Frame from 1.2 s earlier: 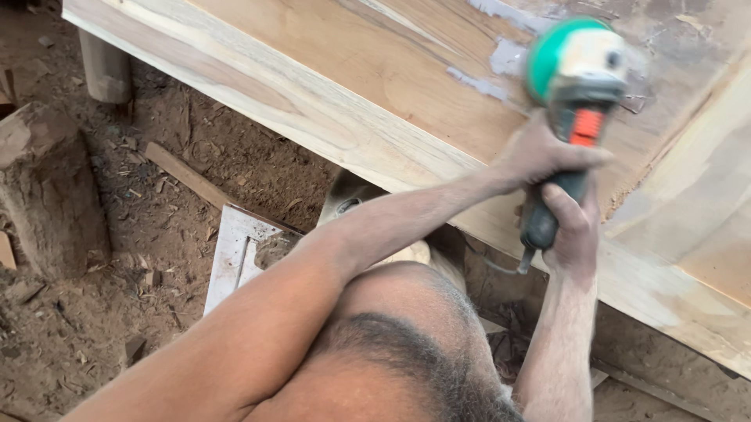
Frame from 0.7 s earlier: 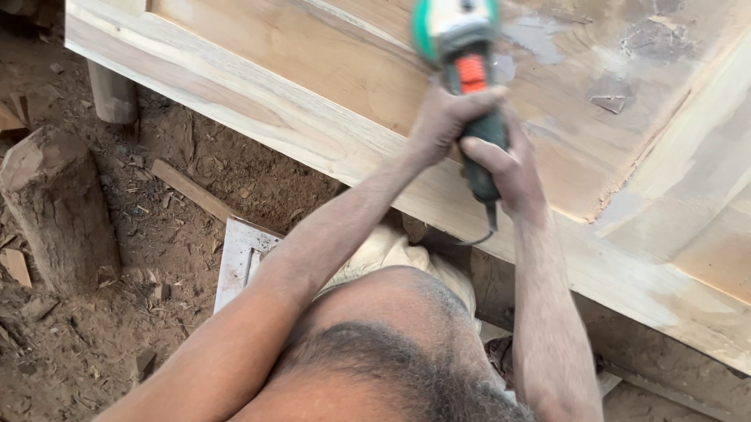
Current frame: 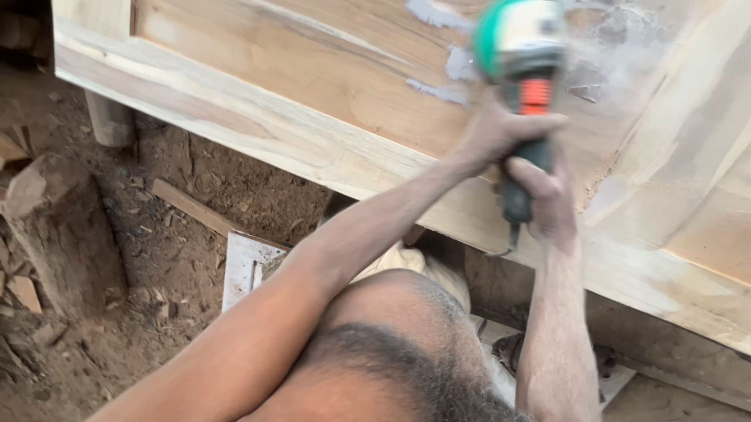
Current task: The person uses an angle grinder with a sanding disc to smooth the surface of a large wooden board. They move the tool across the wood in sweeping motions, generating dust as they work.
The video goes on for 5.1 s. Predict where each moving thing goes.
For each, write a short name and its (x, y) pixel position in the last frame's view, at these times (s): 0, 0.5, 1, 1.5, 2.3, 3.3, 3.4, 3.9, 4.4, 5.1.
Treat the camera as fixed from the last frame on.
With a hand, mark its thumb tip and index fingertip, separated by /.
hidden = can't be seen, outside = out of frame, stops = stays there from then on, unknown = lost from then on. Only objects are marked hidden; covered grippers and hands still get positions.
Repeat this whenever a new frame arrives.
angle grinder with green sanding disc: (532, 95) (538, 75) (637, 92) (721, 80) (619, 168) (636, 174) (645, 174) (581, 191) (556, 164) outside
left hand: (557, 120)/(542, 105) (566, 99)/(547, 84) (660, 125)/(634, 104) (721, 116)/(689, 100) (634, 195)/(615, 163) (650, 205)/(629, 175) (658, 200)/(634, 171) (604, 229)/(582, 205) (566, 194)/(552, 162) outside/(731, 74)
right hand: (513, 162)/(523, 125) (532, 148)/(539, 106) (610, 163)/(616, 131) (684, 157)/(684, 120) (599, 230)/(607, 188) (620, 244)/(626, 205) (619, 240)/(620, 212) (554, 212)/(565, 177) (541, 227)/(552, 192) (722, 128)/(729, 87)

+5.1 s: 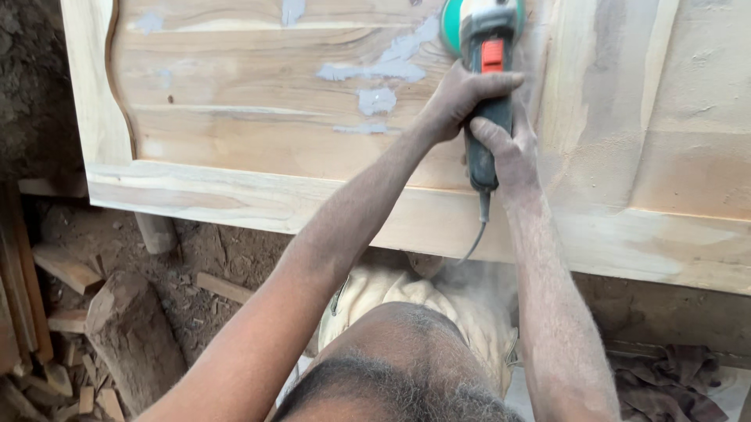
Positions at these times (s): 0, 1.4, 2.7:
angle grinder with green sanding disc: (490, 56) (521, 99) (495, 30)
left hand: (516, 86)/(507, 81) (550, 116)/(536, 104) (528, 50)/(520, 50)
right hand: (478, 132)/(491, 95) (515, 160)/(519, 124) (467, 96)/(484, 60)

